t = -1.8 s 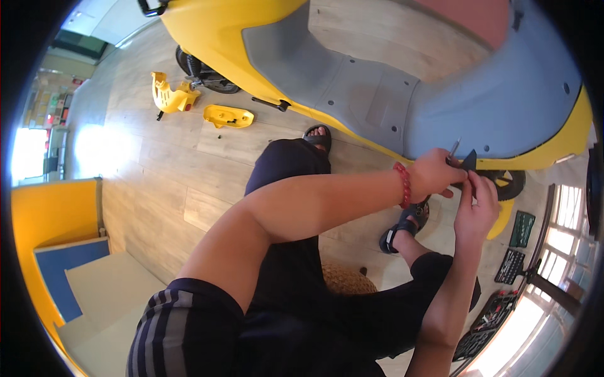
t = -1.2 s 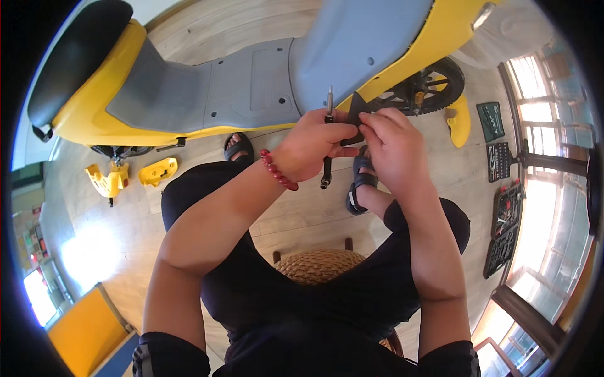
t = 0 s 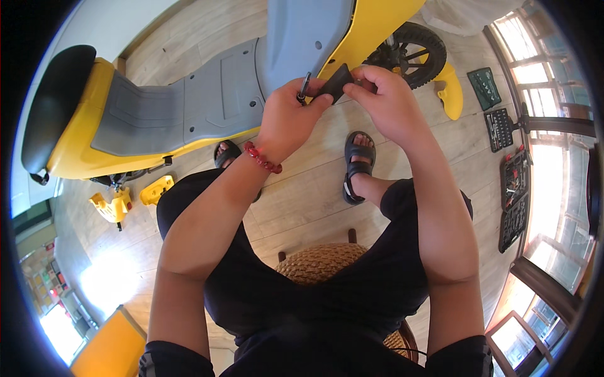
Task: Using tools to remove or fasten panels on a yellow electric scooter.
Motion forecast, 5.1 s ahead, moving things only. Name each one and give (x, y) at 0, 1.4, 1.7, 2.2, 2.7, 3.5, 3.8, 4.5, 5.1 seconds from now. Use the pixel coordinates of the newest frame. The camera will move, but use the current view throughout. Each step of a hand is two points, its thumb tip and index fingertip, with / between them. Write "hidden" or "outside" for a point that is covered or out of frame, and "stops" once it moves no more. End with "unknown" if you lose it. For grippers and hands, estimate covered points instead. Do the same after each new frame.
small black plastic cover: (336, 84) (339, 60) (339, 60) (335, 59) (335, 60) (329, 58) (330, 59) (328, 52) (312, 45)
black L-shaped socket screwdriver: (303, 92) (321, 72) (315, 66) (314, 65) (316, 67) (318, 74) (323, 75) (301, 60) (279, 55)
left hand: (326, 97)/(319, 88) (329, 78)/(310, 75) (329, 77)/(306, 53) (326, 75)/(301, 45) (326, 74)/(300, 42) (327, 78)/(309, 33) (328, 76)/(313, 32) (327, 68)/(303, 23) (310, 60)/(288, 59)
right hand: (347, 92)/(353, 86) (349, 64)/(359, 64) (348, 63)/(357, 65) (338, 65)/(354, 68) (337, 65)/(354, 72) (321, 33)/(368, 31) (322, 33)/(378, 34) (362, 92)/(356, 83) (335, 71)/(330, 66)

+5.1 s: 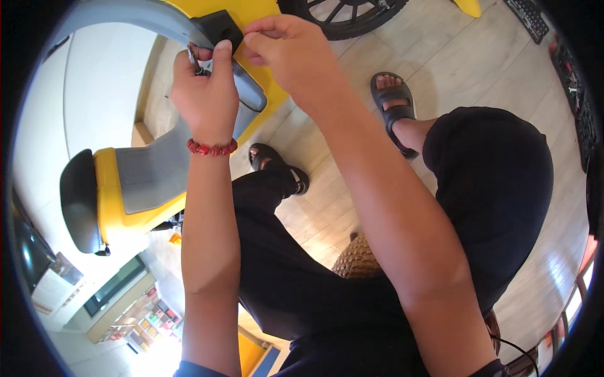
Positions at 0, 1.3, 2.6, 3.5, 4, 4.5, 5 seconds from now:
small black plastic cover: (219, 30) (211, 27) (211, 29) (214, 30) (233, 28) (251, 34) (253, 32)
black L-shaped socket screwdriver: (195, 64) (196, 68) (202, 69) (207, 69) (216, 73) (242, 70) (254, 62)
left hand: (226, 45)/(211, 59) (222, 42)/(217, 58) (223, 46)/(220, 60) (228, 49)/(220, 55) (239, 48)/(217, 44) (254, 53)/(235, 47) (254, 56)/(239, 49)
right hand: (250, 36)/(248, 34) (239, 39)/(240, 33) (239, 39)/(239, 35) (237, 40)/(239, 36) (247, 39)/(248, 36) (261, 42)/(260, 37) (262, 43)/(266, 36)

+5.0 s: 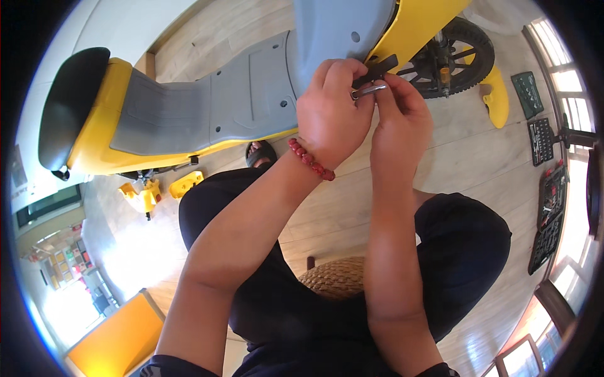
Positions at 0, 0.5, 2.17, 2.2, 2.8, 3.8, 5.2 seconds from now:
small black plastic cover: (377, 69) (378, 66) (386, 61) (387, 59) (376, 53) (369, 55) (370, 54)
black L-shaped socket screwdriver: (362, 92) (365, 94) (375, 81) (375, 79) (356, 68) (355, 70) (416, 72)
left hand: (365, 87)/(359, 73) (361, 87)/(359, 72) (367, 82)/(358, 68) (369, 81)/(360, 66) (364, 75)/(341, 52) (358, 77)/(336, 50) (368, 71)/(339, 43)
right hand: (378, 83)/(380, 77) (379, 79)/(383, 73) (386, 69)/(394, 66) (387, 70)/(396, 66) (375, 68)/(386, 62) (344, 77)/(351, 73) (481, 78)/(458, 71)

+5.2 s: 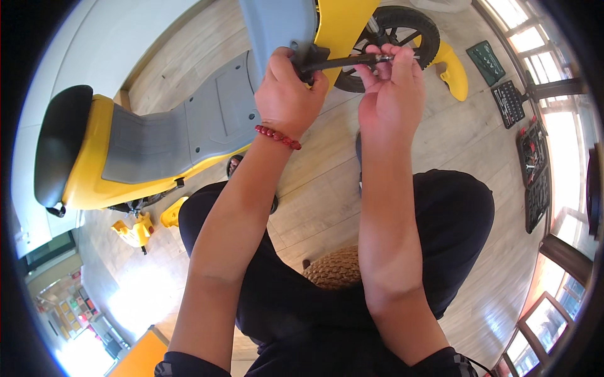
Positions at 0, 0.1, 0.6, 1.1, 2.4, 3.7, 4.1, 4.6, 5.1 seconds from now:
small black plastic cover: (315, 56) (317, 58) (309, 55) (304, 53) stops
black L-shaped socket screwdriver: (354, 60) (364, 44) (341, 143) (337, 96) (335, 98) (331, 115) (330, 97) (326, 88) (323, 120)
left hand: (317, 70)/(288, 52) (317, 71)/(289, 52) (310, 68)/(285, 50) (305, 65)/(277, 47) stops
right hand: (412, 50)/(391, 50) (442, 40)/(421, 36) (350, 111)/(343, 110) (336, 107)/(338, 88) (336, 102)/(336, 104) (323, 107)/(315, 108) (336, 94)/(333, 90) (323, 95)/(326, 97) (321, 97)/(314, 97)

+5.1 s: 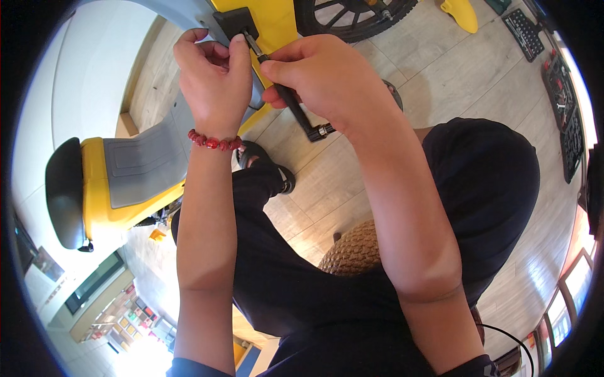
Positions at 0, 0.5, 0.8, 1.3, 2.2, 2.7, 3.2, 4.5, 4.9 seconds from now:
small black plastic cover: (237, 24) (237, 26) (238, 25) (238, 25) (239, 24) (240, 26) (240, 26) (247, 26) (251, 27)
black L-shaped socket screwdriver: (283, 91) (283, 58) (275, 52) (276, 66) (290, 79) (294, 79) (293, 60) (319, 54) (332, 46)
left hand: (243, 37)/(207, 33) (243, 39)/(207, 34) (244, 38)/(209, 33) (243, 40)/(209, 34) (245, 41)/(212, 38) (247, 47)/(272, 48) (256, 35)/(274, 36) (263, 46)/(242, 42) (276, 42)/(260, 41)
right hand: (268, 66)/(267, 67) (281, 58)/(282, 49) (276, 60)/(282, 57) (274, 57)/(274, 52) (272, 51)/(267, 49) (276, 51)/(266, 46) (289, 60)/(295, 49) (322, 72)/(327, 68) (339, 60)/(338, 60)

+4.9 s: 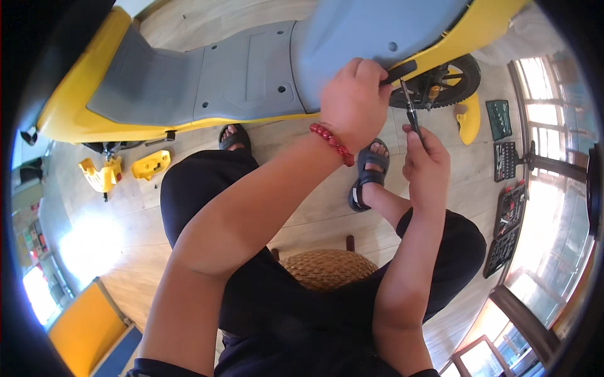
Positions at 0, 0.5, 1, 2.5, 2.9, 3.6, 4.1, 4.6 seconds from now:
black L-shaped socket screwdriver: (412, 118) (412, 122) (406, 119) (412, 122) (408, 126) (408, 122) (401, 124) (409, 128)
left hand: (386, 86)/(377, 75) (402, 95)/(405, 104) (401, 95)/(407, 102) (406, 82)/(409, 93) (404, 82)/(409, 97) (378, 84)/(364, 86) (389, 76)/(390, 61) (382, 101)/(392, 75)
right hand: (412, 131)/(406, 128) (422, 129)/(402, 127) (404, 148)/(412, 134) (419, 137)/(411, 141) (423, 135)/(401, 141) (419, 134)/(396, 140) (410, 138)/(392, 142) (421, 141)/(402, 144)

